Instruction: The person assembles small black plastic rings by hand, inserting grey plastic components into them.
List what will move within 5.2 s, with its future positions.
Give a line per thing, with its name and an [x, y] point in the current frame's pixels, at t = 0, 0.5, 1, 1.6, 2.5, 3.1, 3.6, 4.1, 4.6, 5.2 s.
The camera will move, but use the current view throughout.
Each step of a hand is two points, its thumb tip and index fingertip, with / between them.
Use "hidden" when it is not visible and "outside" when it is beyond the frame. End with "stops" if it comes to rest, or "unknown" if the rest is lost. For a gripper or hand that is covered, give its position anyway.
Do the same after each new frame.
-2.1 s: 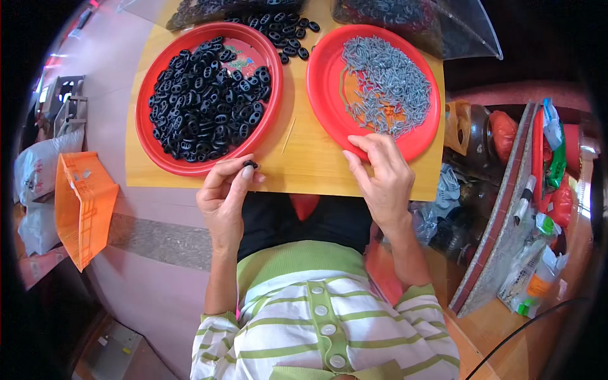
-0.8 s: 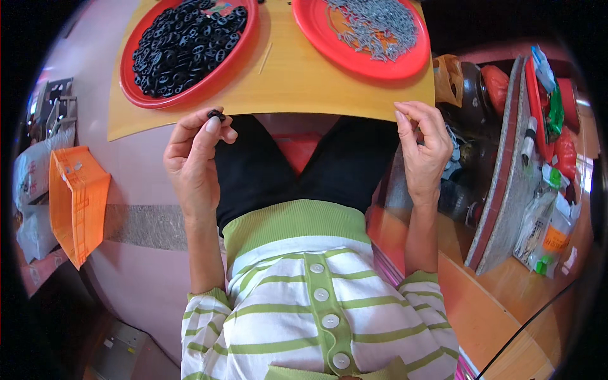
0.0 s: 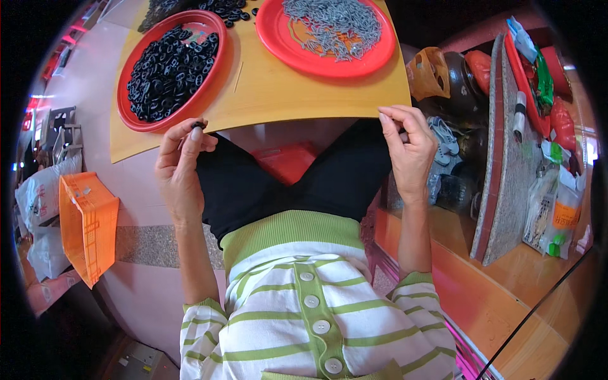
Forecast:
red plate of black rings: [172, 71] [172, 71] [172, 68] [185, 66] stops
small black plastic insert: [198, 125] [214, 125] [213, 105] [232, 116] [254, 113] [263, 44] [272, 43] stops
small grey pin: hidden hidden hidden hidden [294, 28] [275, 38] [279, 40] stops
left hand: [194, 133]/[198, 122] [212, 130]/[213, 121] [209, 109]/[211, 101] [227, 121]/[231, 111] [248, 118]/[250, 108] [259, 46]/[267, 41] [267, 46]/[271, 41] unknown
right hand: [386, 117]/[388, 109] [294, 160]/[293, 155] [327, 48]/[329, 43] [308, 31]/[311, 27] [299, 26]/[302, 29] [285, 32]/[283, 34] [287, 40]/[282, 38] [288, 39]/[284, 40] [290, 35]/[288, 37] [285, 36]/[285, 38]

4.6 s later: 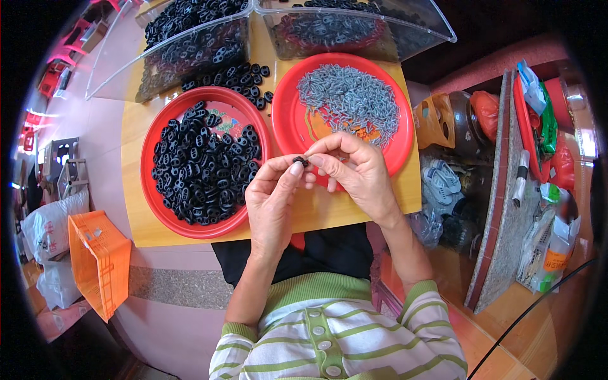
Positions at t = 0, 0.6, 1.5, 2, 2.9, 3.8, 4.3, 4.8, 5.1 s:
small black plastic insert: [300, 161] [300, 162] [293, 165] [288, 168] [264, 184] [238, 196] [258, 168] [256, 164] [262, 164]
small grey pin: [307, 158] [306, 160] [300, 165] [293, 168] [268, 184] [246, 194] [267, 165] [263, 165] [268, 157]
black oval plastic ring: hidden hidden hidden hidden hidden [250, 153] [278, 155] [286, 150] [281, 143]
left hand: [295, 167]/[300, 158] [298, 170]/[299, 155] [291, 173]/[291, 156] [286, 178]/[284, 157] [262, 191]/[260, 174] [234, 203]/[234, 189] [254, 176]/[254, 160] [249, 172]/[252, 158] [256, 171]/[261, 161]
right hand: [317, 157]/[314, 155] [313, 160]/[312, 158] [312, 169]/[307, 158] [301, 177]/[299, 165] [276, 183]/[278, 184] [255, 161]/[254, 151] [288, 156]/[278, 142] [291, 151]/[287, 139] [291, 141]/[288, 133]

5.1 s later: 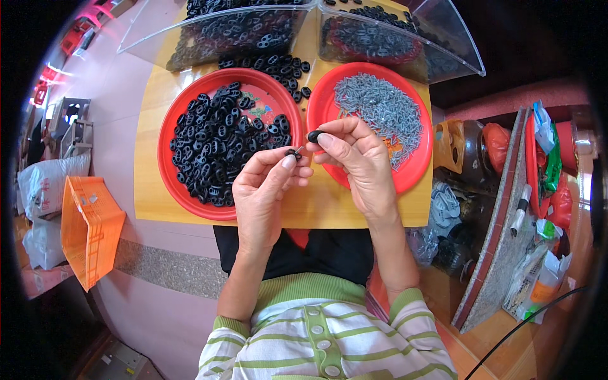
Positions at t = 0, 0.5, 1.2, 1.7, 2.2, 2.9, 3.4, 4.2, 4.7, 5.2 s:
small black plastic insert: [293, 154] [294, 151] [294, 151] [295, 152] [298, 158] [307, 167] [309, 181] [315, 169] hidden hidden
black oval plastic ring: [316, 137] [304, 136] [300, 144] [301, 146] [301, 156] [314, 165] [315, 180] [320, 169] hidden hidden
left hand: [286, 159]/[292, 150] [290, 158]/[292, 148] [287, 158]/[289, 148] [290, 161]/[292, 148] [291, 165]/[295, 154] [301, 174]/[304, 158] [307, 190]/[304, 172] [302, 190]/[299, 170] [268, 142]/[268, 132] [273, 142]/[269, 131]
right hand: [327, 137]/[324, 129] [319, 138]/[317, 131] [312, 148]/[309, 136] [313, 150]/[307, 139] [312, 161]/[311, 147] [319, 180]/[323, 157] [320, 194]/[320, 171] [327, 181]/[327, 164] [436, 29]/[438, 18] [341, 137]/[340, 129]

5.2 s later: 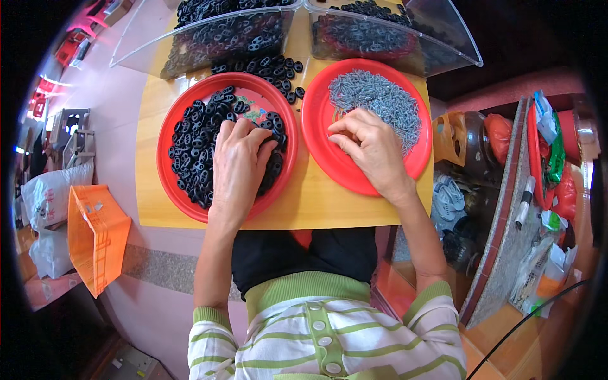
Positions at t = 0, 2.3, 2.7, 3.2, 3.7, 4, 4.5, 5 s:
small black plastic insert: hidden [303, 163] [302, 156] [288, 165] [284, 174] [286, 176] [277, 167] [283, 144]
small grey pin: hidden [310, 166] [314, 162] [294, 167] [293, 174] [296, 175] [285, 164] [290, 139]
black oval plastic ring: hidden hidden hidden hidden [255, 125] [253, 130] [282, 132] [300, 128]
left hand: [270, 144]/[267, 134] [298, 170]/[304, 164] [297, 163]/[306, 158] [282, 171]/[289, 165] [280, 180]/[285, 173] [283, 180]/[289, 173] [273, 172]/[279, 165] [278, 152]/[284, 145]
right hand: [339, 136]/[338, 128] [320, 165]/[319, 160] [323, 163]/[323, 149] [303, 171]/[305, 162] [262, 127]/[264, 117] [261, 130]/[259, 120] [288, 136]/[281, 122] [312, 130]/[306, 122]

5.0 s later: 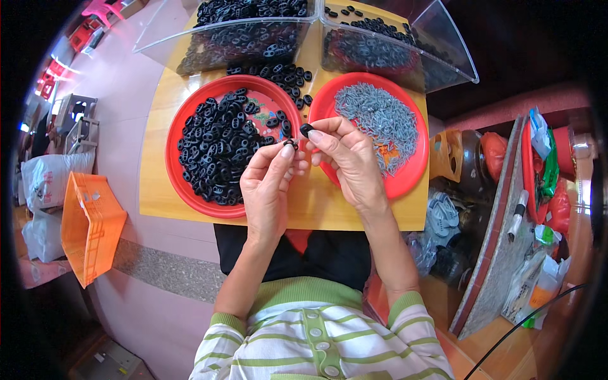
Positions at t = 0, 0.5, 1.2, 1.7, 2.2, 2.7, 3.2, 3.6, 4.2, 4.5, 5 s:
small black plastic insert: [291, 143] [291, 142] [292, 142] [294, 148] [293, 151] [299, 169] [304, 172] [407, 32] hidden hidden hidden
black oval plastic ring: [307, 130] [301, 133] [298, 139] [298, 144] [298, 149] [304, 168] [309, 172] [410, 31] hidden hidden hidden
small black plastic insert: hidden hidden hidden hidden hidden hidden hidden hidden hidden [290, 154] [306, 176]
left hand: [285, 150]/[291, 144] [285, 149]/[290, 142] [286, 150]/[291, 142] [288, 154]/[296, 147] [283, 158]/[293, 155] [294, 179]/[292, 154] [300, 181]/[298, 162] [251, 126]/[252, 114] [274, 153]/[275, 142] [285, 163]/[282, 156] [308, 182]/[308, 173]
right hand: [318, 132]/[313, 125] [312, 138]/[308, 130] [307, 143]/[304, 132] [307, 148]/[305, 141] [304, 161]/[309, 142] [312, 179]/[317, 160] [315, 182]/[313, 164] [410, 41]/[415, 31] [358, 140]/[359, 135] [355, 160]/[355, 152] [354, 157]/[356, 153]

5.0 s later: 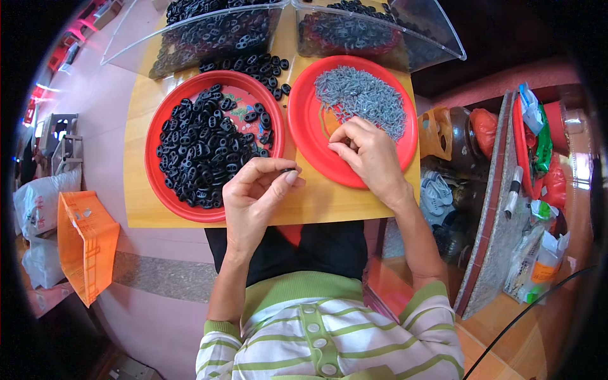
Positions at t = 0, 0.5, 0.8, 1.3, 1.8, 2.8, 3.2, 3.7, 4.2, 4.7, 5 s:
small black plastic insert: [290, 170] [299, 155] [299, 154] [299, 155] [293, 157] [266, 163] [254, 143] [270, 139] [272, 139] [270, 144] [275, 147]
small grey pin: hidden [313, 149] [306, 153] [305, 156] [300, 157] [274, 160] [261, 139] [276, 136] hidden hidden hidden
black oval plastic ring: hidden hidden hidden hidden hidden [244, 121] [272, 121] [282, 130] [277, 134] [274, 142] [280, 147]
left hand: [292, 176]/[292, 166] [295, 159]/[305, 149] [295, 159]/[304, 150] [297, 158]/[305, 155] [288, 160]/[299, 156] [265, 168]/[272, 157] [250, 149]/[259, 137] [266, 145]/[273, 135] [268, 146]/[274, 133] [266, 150]/[273, 134] [259, 155]/[273, 138]
right hand: [340, 144]/[341, 140] [328, 145]/[325, 142] [318, 153]/[318, 148] [315, 157]/[318, 152] [310, 158]/[311, 150] [255, 122]/[256, 115] [281, 117]/[270, 112] [293, 130]/[286, 122] [289, 137]/[281, 127] [284, 151]/[282, 133] [287, 161]/[286, 135]

